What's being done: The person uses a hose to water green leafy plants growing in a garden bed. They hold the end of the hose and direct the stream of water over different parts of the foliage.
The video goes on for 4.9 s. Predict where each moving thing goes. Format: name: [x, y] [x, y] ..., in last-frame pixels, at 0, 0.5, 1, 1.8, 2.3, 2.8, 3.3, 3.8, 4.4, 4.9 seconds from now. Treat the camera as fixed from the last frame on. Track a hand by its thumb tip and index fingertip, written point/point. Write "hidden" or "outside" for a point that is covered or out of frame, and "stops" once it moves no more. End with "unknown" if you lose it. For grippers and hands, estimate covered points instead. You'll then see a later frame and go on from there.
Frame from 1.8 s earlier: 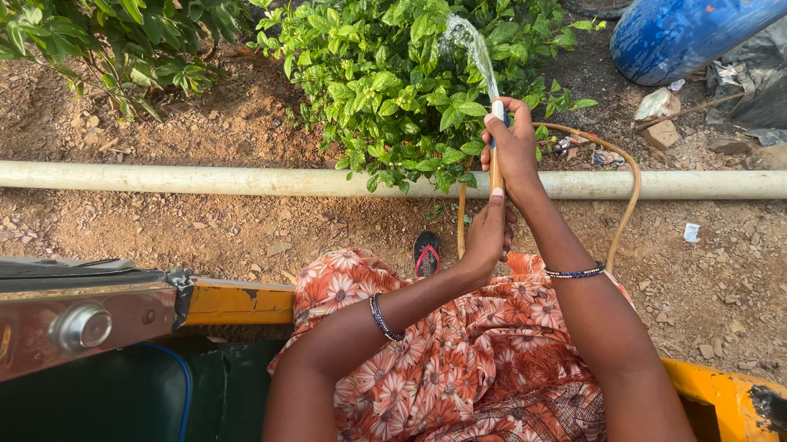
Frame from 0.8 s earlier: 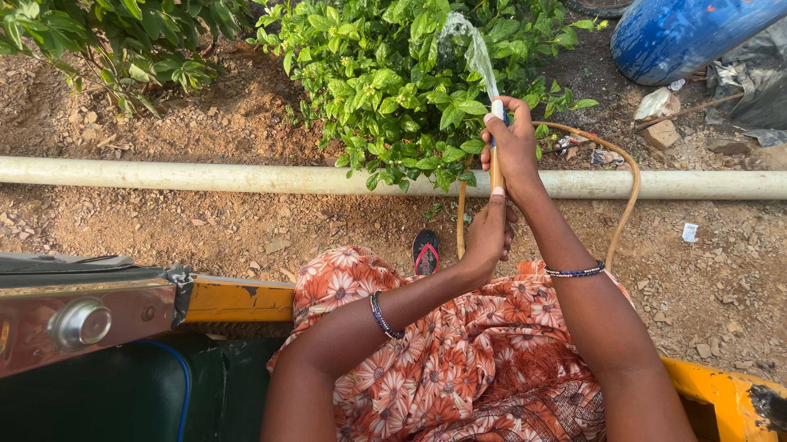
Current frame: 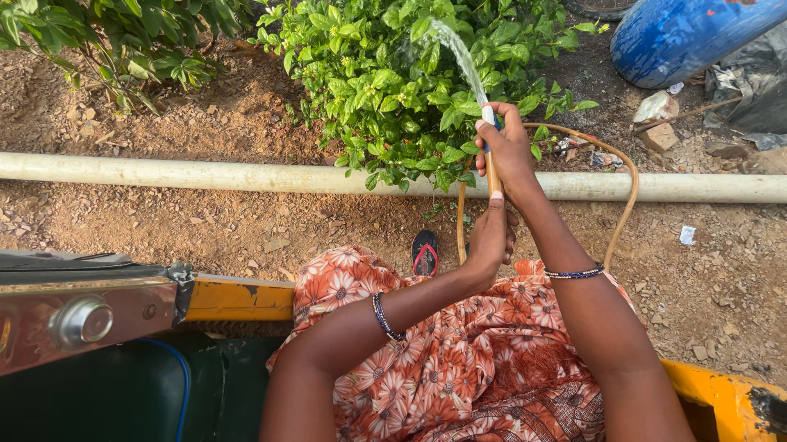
orange garden hose with white and blue nozzle: [493, 178] [489, 181] [486, 183] [480, 187] [480, 188] [480, 187] [489, 180] [498, 171] [498, 171] [494, 160]
left hand: [493, 198]/[513, 224] [491, 199]/[512, 227] [489, 200]/[510, 228] [480, 201]/[505, 229] [481, 202]/[504, 230] [482, 201]/[505, 229] [488, 197]/[507, 225] [495, 186]/[512, 217] [494, 186]/[513, 215] [492, 175]/[510, 205]
right hand: [480, 124]/[485, 109] [471, 127]/[475, 111] [466, 130]/[471, 115] [458, 138]/[462, 125] [459, 140]/[463, 127] [460, 138]/[464, 126] [478, 130]/[485, 119] [492, 119]/[498, 108] [492, 115]/[497, 105] [487, 108]/[491, 99]

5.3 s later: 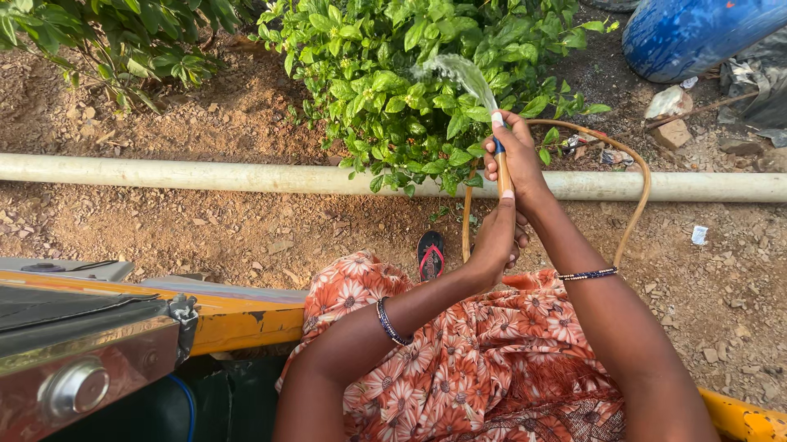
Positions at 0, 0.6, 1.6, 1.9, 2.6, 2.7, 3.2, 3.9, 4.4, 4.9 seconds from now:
orange garden hose with white and blue nozzle: [504, 178] [510, 188] [503, 204] [501, 201] [502, 205] [502, 203] [487, 207] [488, 199] [480, 215] [481, 228]
left hand: [502, 195]/[521, 222] [545, 213]/[530, 183] outside outside outside outside outside [481, 120]/[487, 130] [489, 132]/[496, 133] [483, 136]/[492, 133]
right hand: [498, 122]/[494, 116] [507, 114]/[509, 107] [498, 121]/[501, 114] [497, 124]/[499, 116] [501, 120]/[502, 113] [502, 117]/[503, 110] [494, 114]/[496, 106] [513, 97]/[518, 89] [503, 102]/[510, 91] [495, 108]/[501, 93]

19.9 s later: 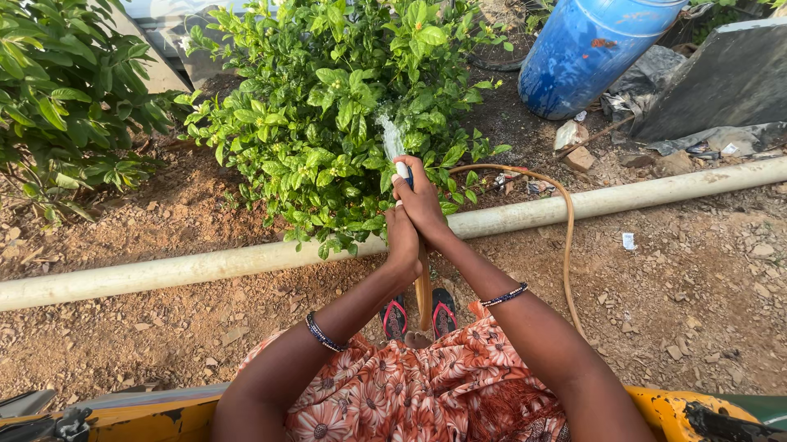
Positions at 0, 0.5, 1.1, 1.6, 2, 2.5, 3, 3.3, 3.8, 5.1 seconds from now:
left hand: [400, 207]/[410, 209] [402, 207]/[411, 210] [401, 209]/[411, 209] [400, 210]/[409, 208] [400, 210]/[409, 209] [398, 210]/[407, 209] [397, 211]/[407, 211] [396, 212]/[408, 214] [398, 211]/[409, 211] [412, 202]/[423, 199]
right hand: [396, 179]/[396, 161] [399, 180]/[397, 162] [395, 182]/[395, 166] [396, 182]/[401, 164] [394, 183]/[397, 165] [394, 183]/[397, 166] [391, 183]/[396, 167] [391, 184]/[395, 168] [393, 183]/[396, 168] [408, 169]/[414, 151]

